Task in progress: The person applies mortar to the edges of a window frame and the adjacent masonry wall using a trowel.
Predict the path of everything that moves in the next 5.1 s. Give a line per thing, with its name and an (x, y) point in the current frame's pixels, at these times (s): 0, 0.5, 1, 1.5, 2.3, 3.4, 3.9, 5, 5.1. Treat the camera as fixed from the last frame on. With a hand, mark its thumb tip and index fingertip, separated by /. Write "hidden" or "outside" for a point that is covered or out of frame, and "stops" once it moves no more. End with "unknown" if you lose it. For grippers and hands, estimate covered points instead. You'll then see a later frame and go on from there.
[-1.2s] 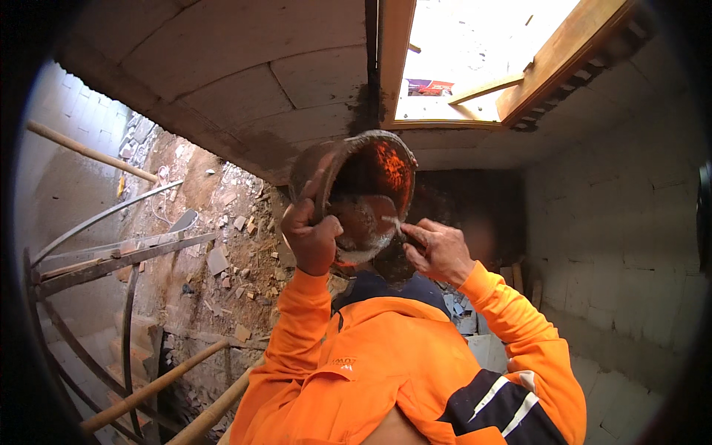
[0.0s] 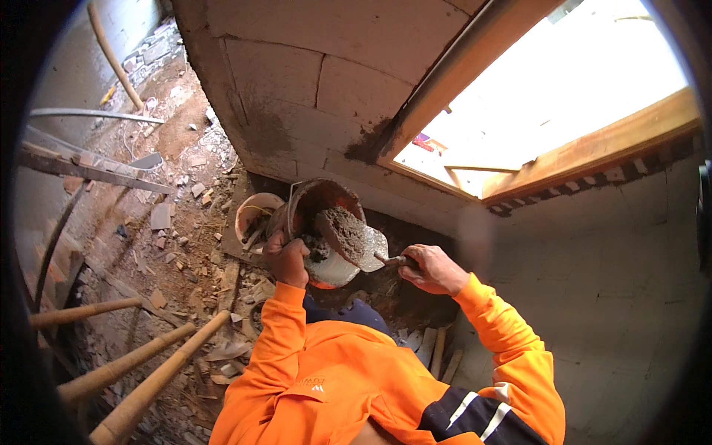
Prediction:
mortar-coated orange bucket: (323, 231) (315, 248) (311, 251) (320, 249) (300, 253) (316, 254) (336, 228) stops
metal trowel with wooden handle: (360, 245) (419, 100) (418, 165) (418, 168) (399, 157) (413, 180) (346, 232) (350, 254) (359, 247)
left hand: (300, 243)/(295, 245) (288, 263)/(283, 251) (286, 265)/(279, 268) (292, 263)/(288, 261) (276, 266)/(273, 261) (289, 264)/(281, 237) (308, 237)/(304, 237) (310, 246)/(302, 250) (307, 242)/(300, 245)
right hand: (405, 271)/(405, 261) (462, 136)/(457, 139) (437, 181)/(441, 175) (460, 196)/(459, 185) (418, 172)/(425, 172) (433, 214)/(423, 212) (377, 261)/(376, 240) (389, 288)/(392, 272) (402, 279)/(403, 265)

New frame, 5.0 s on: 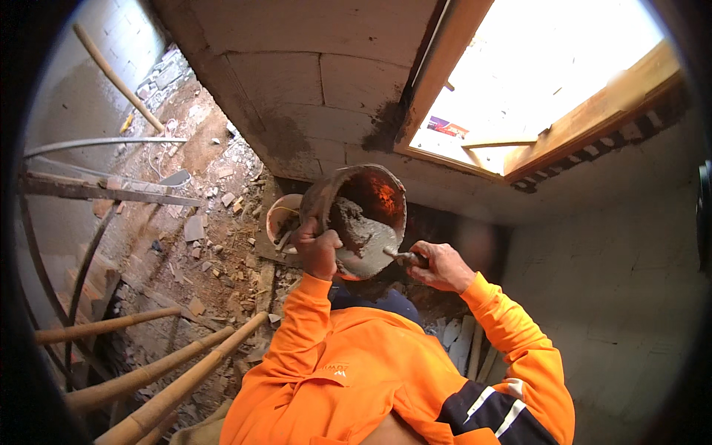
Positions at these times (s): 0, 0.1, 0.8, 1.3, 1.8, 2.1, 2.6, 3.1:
mortar-coated orange bucket: (358, 220) (358, 217) (357, 212) (344, 218) (321, 237) (279, 258) (226, 237) (208, 228)
metal trowel with wooden handle: (370, 239) (380, 232) (429, 156) (414, 154) (410, 153) (382, 167) (366, 102) (363, 96)
left hand: (330, 233)/(322, 238) (327, 230)/(320, 234) (332, 225)/(322, 199) (319, 229)/(315, 208) (286, 256)/(284, 248) (254, 285)/(250, 283) (194, 257)/(187, 255) (178, 246)/(171, 249)
right hand: (412, 270)/(415, 254) (425, 261)/(424, 246) (473, 146)/(464, 151) (451, 166)/(449, 162) (412, 199)/(415, 199) (359, 175)/(356, 179) (341, 74)/(338, 77) (355, 119)/(344, 110)

